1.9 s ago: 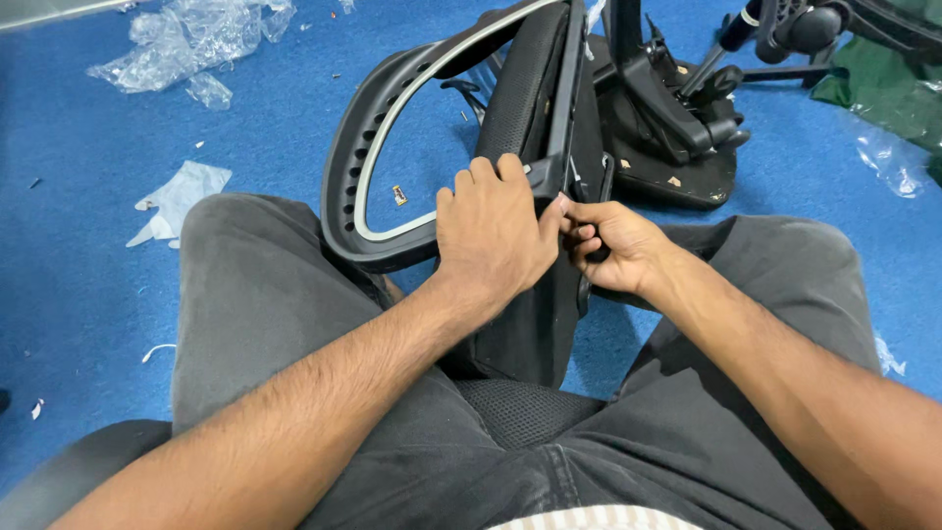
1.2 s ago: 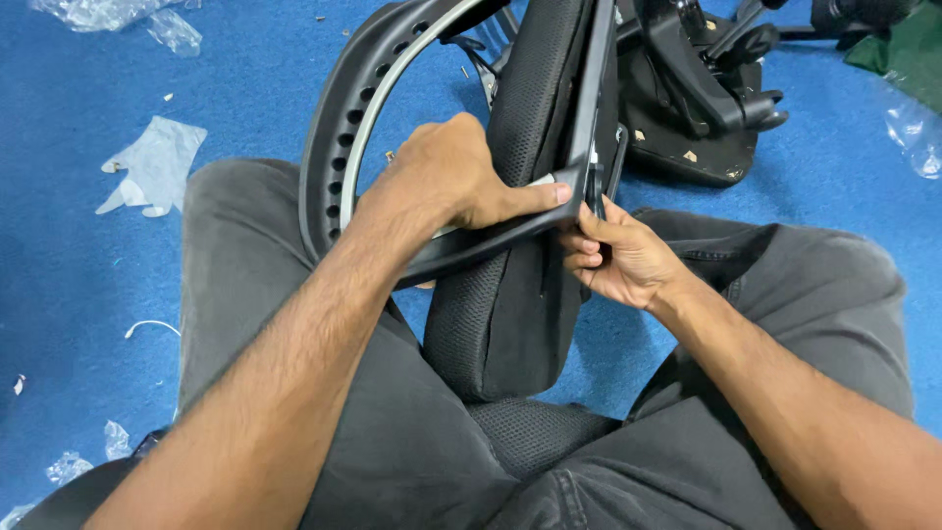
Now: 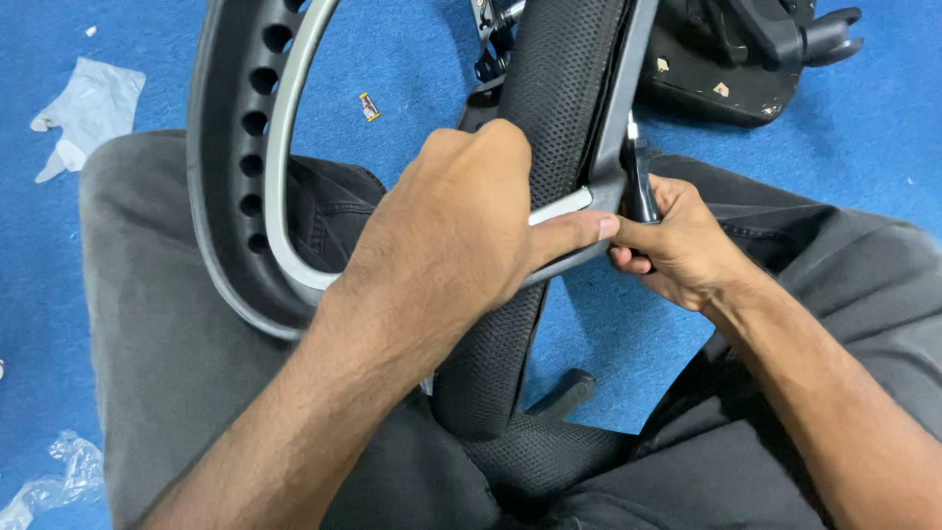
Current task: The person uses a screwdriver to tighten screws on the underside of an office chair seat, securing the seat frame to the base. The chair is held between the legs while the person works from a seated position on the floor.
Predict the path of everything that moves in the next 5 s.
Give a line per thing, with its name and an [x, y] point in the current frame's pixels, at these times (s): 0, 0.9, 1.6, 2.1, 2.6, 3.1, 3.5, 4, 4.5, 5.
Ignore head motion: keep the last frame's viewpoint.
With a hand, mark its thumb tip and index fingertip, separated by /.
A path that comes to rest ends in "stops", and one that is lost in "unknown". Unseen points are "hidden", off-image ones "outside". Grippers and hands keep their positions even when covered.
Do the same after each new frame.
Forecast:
black-handled screwdriver: [639, 174] [622, 129] [638, 121] [635, 94] [643, 79] [622, 92] [677, 44] [705, 166] [697, 170] [698, 214]
black loop armrest with grey trim: [268, 103] [260, 63] outside outside outside outside outside outside outside outside
black padded chair seat: [537, 199] [527, 180] [551, 153] [552, 147] [551, 134] [534, 138] [536, 139] [537, 151] stops
left hand: [601, 232]/[512, 221] [646, 184]/[491, 172] [600, 160]/[522, 133] [599, 151]/[518, 109] [600, 161]/[502, 123] [576, 164]/[507, 142] [548, 151]/[493, 115] [559, 148]/[492, 107] [561, 148]/[488, 100] [574, 147]/[484, 96]
right hand: [597, 222]/[600, 210] [587, 188]/[590, 174] [594, 146]/[601, 148] [583, 145]/[594, 133] [592, 143]/[600, 114] [578, 142]/[581, 118] [683, 51]/[661, 90] [731, 194]/[727, 150] [715, 203]/[711, 163] [707, 193]/[675, 227]

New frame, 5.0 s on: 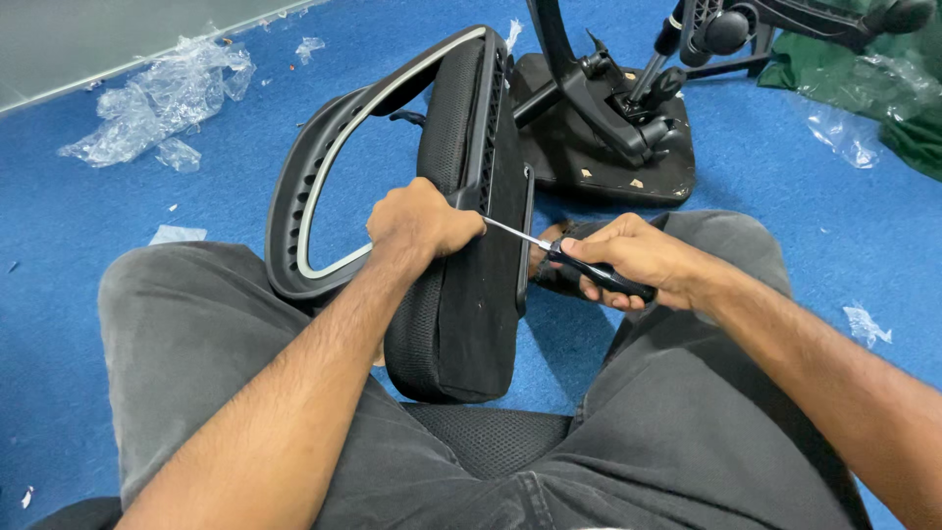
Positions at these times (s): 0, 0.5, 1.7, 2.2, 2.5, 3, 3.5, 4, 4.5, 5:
black-handled screwdriver: [568, 258] [571, 243] [569, 236] [569, 239] [565, 226] [575, 256] [578, 204] [549, 237] [535, 243] [533, 259]
black loop armrest with grey trim: [333, 127] [333, 127] [333, 134] [332, 135] [332, 137] [325, 145] [324, 135] stops
black padded chair seat: [464, 231] [463, 232] [463, 234] [461, 236] [461, 238] [460, 243] [451, 240] stops
left hand: [481, 227]/[427, 206] [472, 232]/[428, 211] [476, 230]/[428, 212] [472, 236]/[428, 216] [479, 244]/[430, 226] [481, 253]/[421, 233] [448, 243]/[387, 208] [439, 244]/[379, 200] [439, 244]/[380, 199] [444, 243]/[386, 204]
right hand: [567, 243]/[559, 269] [587, 248]/[576, 247] [584, 252]/[573, 226] [584, 253]/[574, 227] [587, 233]/[568, 214] [583, 246]/[577, 284] [605, 228]/[592, 200] [567, 252]/[553, 226] [553, 258]/[543, 231] [550, 272]/[543, 272]

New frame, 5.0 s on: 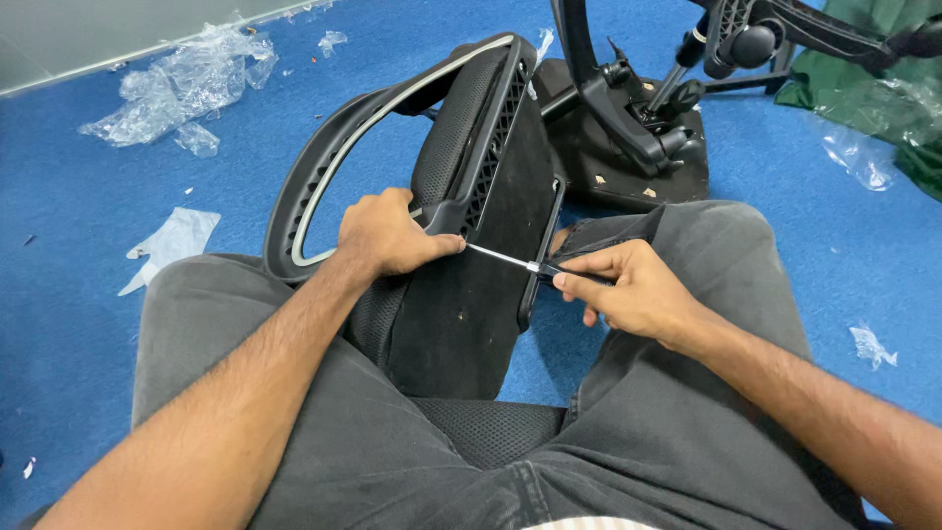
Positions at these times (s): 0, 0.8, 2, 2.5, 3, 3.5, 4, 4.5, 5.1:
black-handled screwdriver: [545, 269] [549, 263] [555, 271] [552, 270] [552, 266] [551, 256] [553, 254] stops
black loop armrest with grey trim: [344, 130] [342, 135] [346, 130] [346, 131] [346, 132] [345, 133] [345, 133] [333, 115] [332, 116]
left hand: [458, 248]/[402, 205] [459, 251]/[404, 212] [465, 247]/[409, 208] [466, 249]/[407, 203] [464, 251]/[409, 210] [464, 252]/[408, 206] [470, 246]/[408, 214] [463, 218]/[408, 223] [461, 224]/[407, 224]
right hand: [561, 284]/[554, 283] [570, 281]/[561, 258] [577, 277]/[568, 284] [570, 277]/[562, 284] [569, 276]/[561, 279] [569, 276]/[564, 253] [568, 271]/[564, 245] [576, 265]/[570, 242] [575, 267]/[565, 243]

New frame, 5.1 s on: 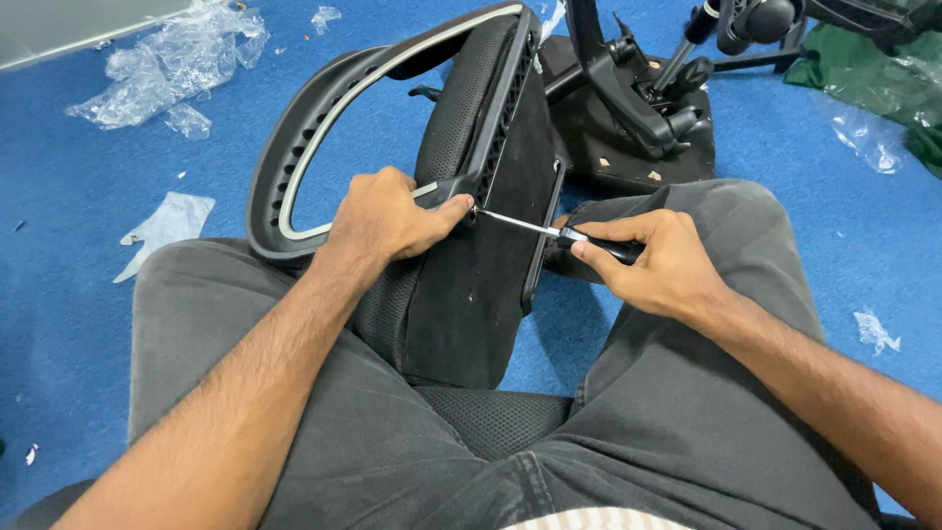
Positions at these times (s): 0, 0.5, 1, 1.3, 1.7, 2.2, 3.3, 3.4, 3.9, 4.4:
black-handled screwdriver: [564, 236] [560, 237] [558, 240] [558, 216] [557, 226] [556, 237] [558, 233] [564, 235] [567, 233] [561, 210]
left hand: [463, 207]/[407, 207] [462, 201]/[409, 206] [460, 203]/[409, 208] [460, 200]/[411, 207] [460, 194]/[407, 198] [460, 194]/[410, 194] [465, 195]/[417, 191] [465, 191]/[416, 190] [469, 202]/[422, 197] [464, 191]/[414, 189]
right hand: [581, 252]/[570, 227] [576, 250]/[568, 227] [569, 233]/[561, 247] [588, 236]/[594, 223] [584, 249]/[585, 235] [581, 246]/[580, 249] [580, 229]/[576, 250] [589, 235]/[585, 240] [588, 228]/[585, 245] [593, 221]/[596, 205]

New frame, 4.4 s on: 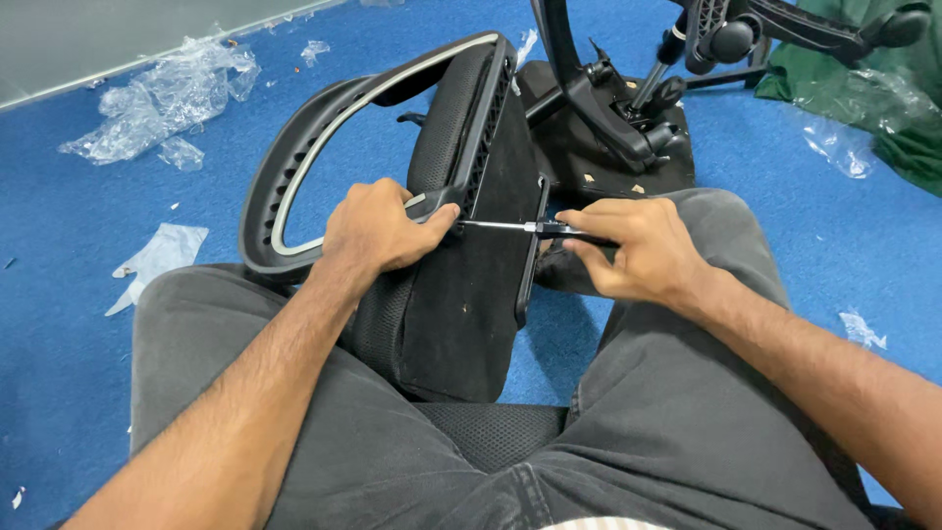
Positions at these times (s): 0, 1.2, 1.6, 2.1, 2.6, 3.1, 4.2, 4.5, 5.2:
black-handled screwdriver: [545, 228] [563, 253] [562, 244] [556, 240] [545, 237] [546, 244] [547, 245] [546, 241] [558, 241]
right hand: [574, 238]/[577, 223] [591, 247]/[583, 268] [588, 248]/[583, 248] [584, 244]/[580, 243] [571, 255]/[567, 231] [573, 266]/[565, 260] [579, 259]/[577, 240] [576, 256]/[566, 230] [591, 252]/[584, 251]

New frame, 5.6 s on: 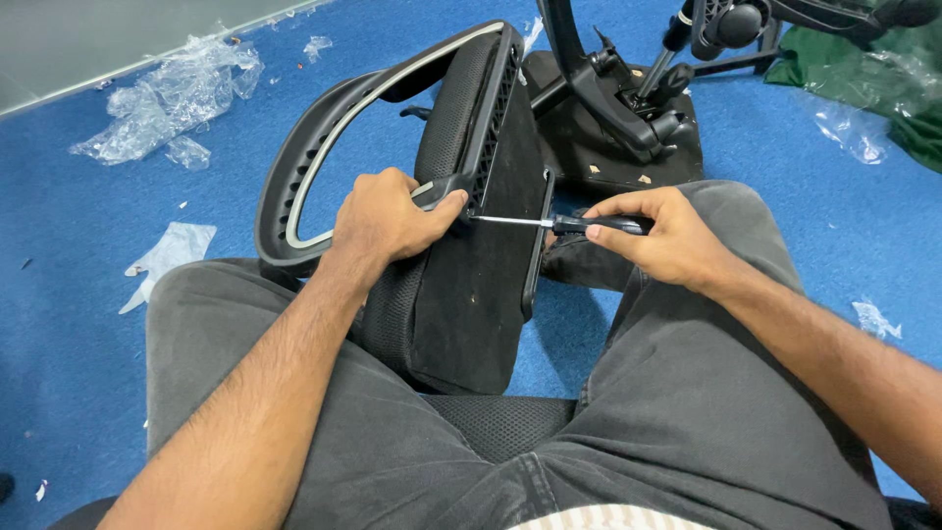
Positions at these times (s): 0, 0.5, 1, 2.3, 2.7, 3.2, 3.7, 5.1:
black loop armrest with grey trim: [327, 115] [328, 118] [320, 118] [324, 121] [323, 117] [320, 114] [320, 117] [308, 125]
right hand: [594, 237]/[587, 224] [589, 239]/[584, 220] [586, 229]/[579, 251] [594, 233]/[600, 215] [600, 217]/[594, 229] [593, 210]/[592, 241] [602, 225]/[601, 205] [594, 237]/[580, 232]

